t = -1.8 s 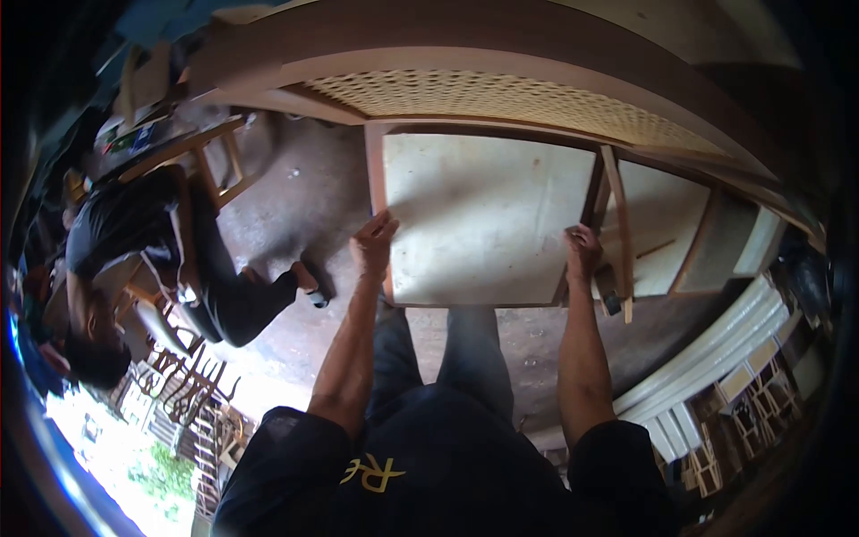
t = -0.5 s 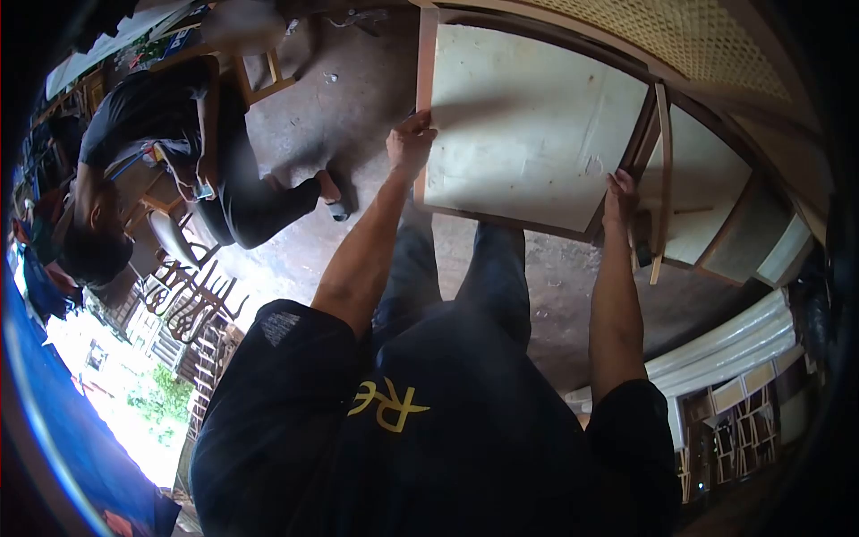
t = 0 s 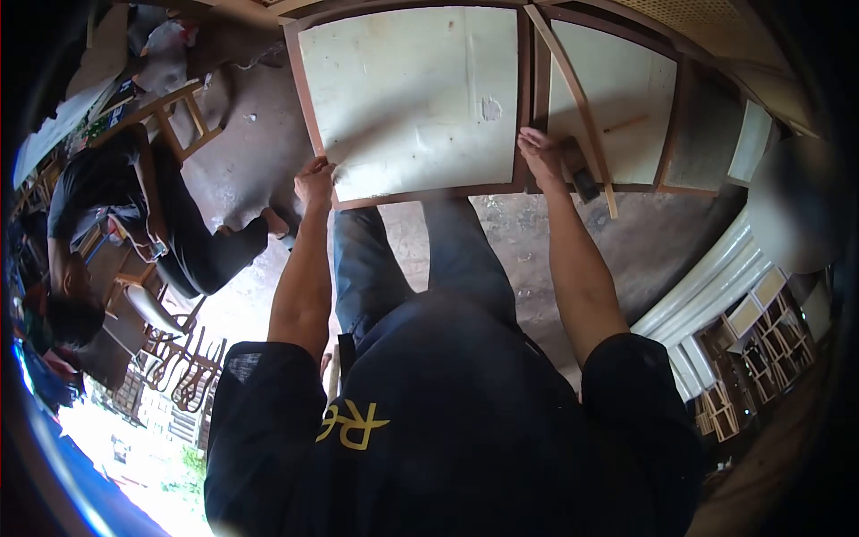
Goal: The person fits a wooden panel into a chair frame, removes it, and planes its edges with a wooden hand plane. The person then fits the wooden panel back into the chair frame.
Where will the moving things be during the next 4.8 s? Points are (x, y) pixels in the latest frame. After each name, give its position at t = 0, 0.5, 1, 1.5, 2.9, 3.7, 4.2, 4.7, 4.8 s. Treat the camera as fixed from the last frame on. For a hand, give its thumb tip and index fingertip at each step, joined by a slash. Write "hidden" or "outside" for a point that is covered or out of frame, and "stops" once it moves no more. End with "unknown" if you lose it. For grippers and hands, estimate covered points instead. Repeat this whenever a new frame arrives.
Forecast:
left hand: (331, 165)/(325, 160) (332, 163)/(324, 152) (337, 159)/(324, 143) (340, 161)/(326, 145) (341, 171)/(315, 147) (349, 172)/(319, 148) (335, 170)/(324, 148) stops

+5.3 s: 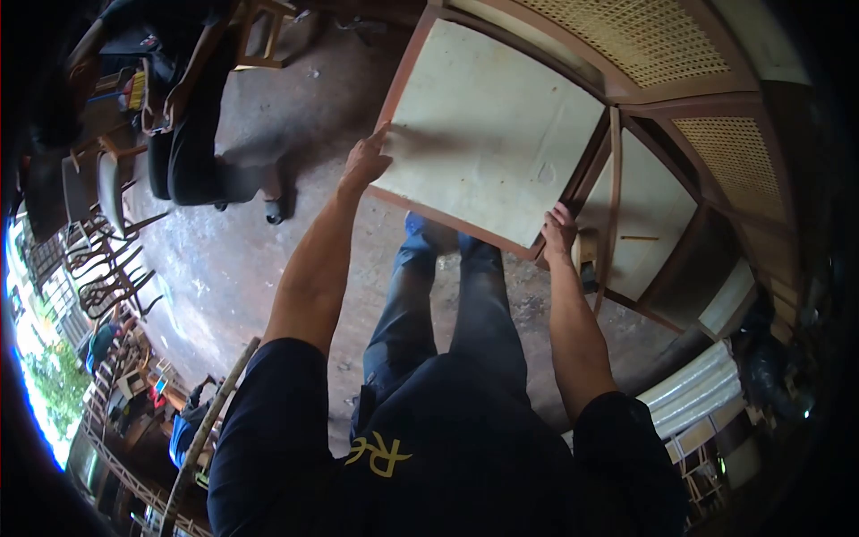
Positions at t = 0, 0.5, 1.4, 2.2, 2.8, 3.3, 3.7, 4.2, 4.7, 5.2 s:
left hand: (385, 157)/(387, 121) (386, 174)/(380, 157) (381, 190)/(374, 177) (385, 192)/(371, 178) (390, 196)/(373, 178) (393, 212)/(390, 195) (423, 255)/(429, 251) (454, 271)/(455, 258) (479, 278)/(473, 260) (466, 235)/(465, 223)
right hand: (545, 212)/(554, 201) (552, 200)/(560, 193) (544, 191)/(558, 189) (552, 195)/(565, 192) (540, 201)/(560, 192) (521, 247)/(538, 239) (536, 253)/(544, 243) (657, 209)/(674, 195) (786, 147)/(792, 133) (779, 96)/(772, 104)

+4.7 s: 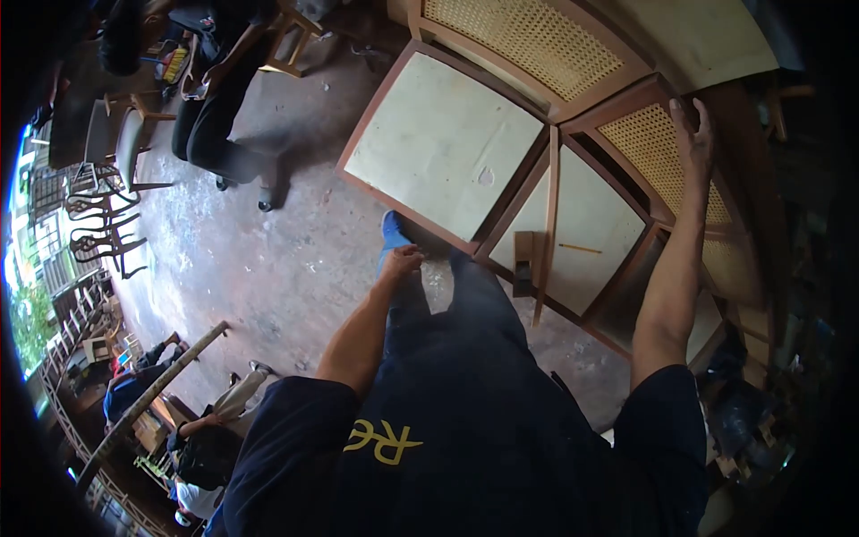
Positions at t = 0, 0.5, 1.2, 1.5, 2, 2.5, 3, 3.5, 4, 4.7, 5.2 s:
pale square plywood panel: (444, 145) (444, 145) (447, 150) (448, 153) (446, 153) (445, 157) (446, 158) (446, 146) (437, 147) (436, 174) (379, 254)
left hand: (420, 261)/(418, 246) (415, 223)/(415, 213) (405, 200)/(396, 198) (404, 199)/(388, 198) (401, 219)/(398, 200) (402, 217)/(398, 200) (401, 220)/(397, 203) (435, 226)/(435, 221) (431, 198)/(415, 206) (384, 235)/(396, 233) (394, 307)/(395, 304)
right hand: (675, 103)/(696, 100) (665, 64)/(676, 85) (683, 89)/(686, 100) (681, 104)/(685, 103) (682, 91)/(684, 103) (681, 90)/(684, 99) (682, 92)/(685, 99) (571, 121)/(570, 125) (511, 128)/(527, 109) (523, 136)/(529, 125) (344, 251)/(345, 231)

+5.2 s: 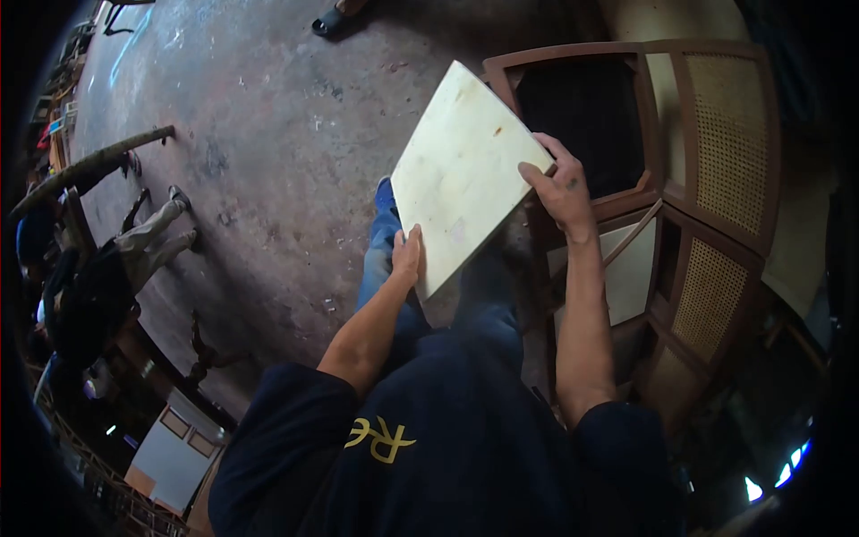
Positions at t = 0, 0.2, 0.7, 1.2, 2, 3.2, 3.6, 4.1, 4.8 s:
pale square plywood panel: (463, 175) (431, 191) (415, 201) (404, 203) (415, 219) (410, 194) stops
wooden hand plane: (571, 277) (571, 277) (571, 277) (571, 277) (563, 278) (422, 176) (424, 166) stops
left hand: (416, 234)/(412, 229) (413, 246)/(403, 239) (403, 236)/(407, 256) (414, 186)/(408, 174) (421, 207)/(416, 187) (429, 220)/(417, 196) stops
right hand: (526, 168)/(529, 145) (463, 154)/(468, 143) (425, 163)/(445, 157) (438, 188)/(455, 177) (555, 272)/(583, 280) (416, 174)/(425, 165) (417, 165)/(427, 156) stops

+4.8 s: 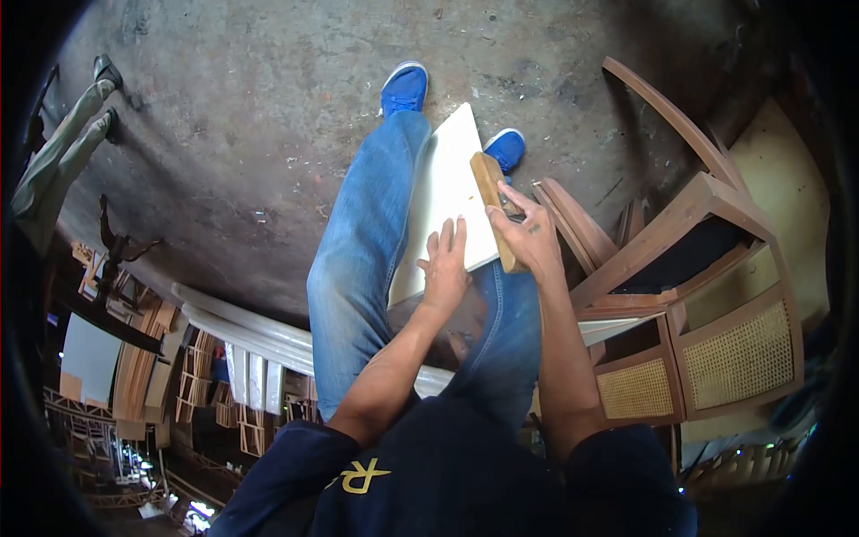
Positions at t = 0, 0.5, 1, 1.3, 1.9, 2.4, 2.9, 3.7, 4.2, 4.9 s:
wooden hand plane: (498, 211) (494, 165) (500, 211) (507, 276) (509, 214) (497, 170) (516, 283) (493, 140) (498, 161) (498, 143)
right hand: (491, 212)/(506, 182) (484, 158)/(499, 142) (489, 204)/(503, 184) (502, 273)/(518, 236) (498, 210)/(508, 190) (488, 164)/(500, 146) (511, 284)/(525, 247) (479, 135)/(491, 122) (486, 158)/(499, 140) (484, 134)/(495, 121)

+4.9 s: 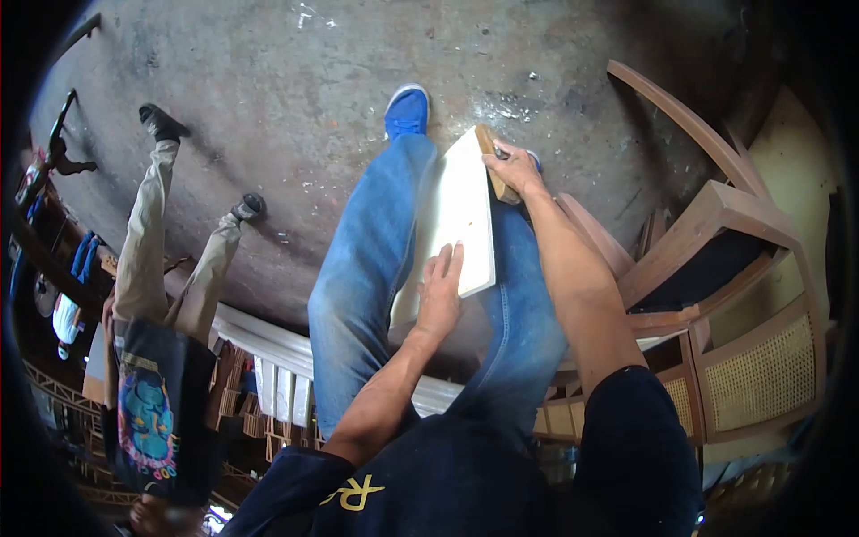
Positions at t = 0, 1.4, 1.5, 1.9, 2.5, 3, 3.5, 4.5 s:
wooden hand plane: (497, 164) (495, 265) (498, 235) (505, 233) (501, 187) (494, 232) (501, 223) (513, 206)
right hand: (485, 154)/(497, 139) (487, 266)/(501, 232) (490, 248)/(503, 218) (498, 234)/(513, 210) (493, 183)/(507, 167) (488, 231)/(503, 204) (492, 217)/(506, 193) (525, 192)/(503, 200)

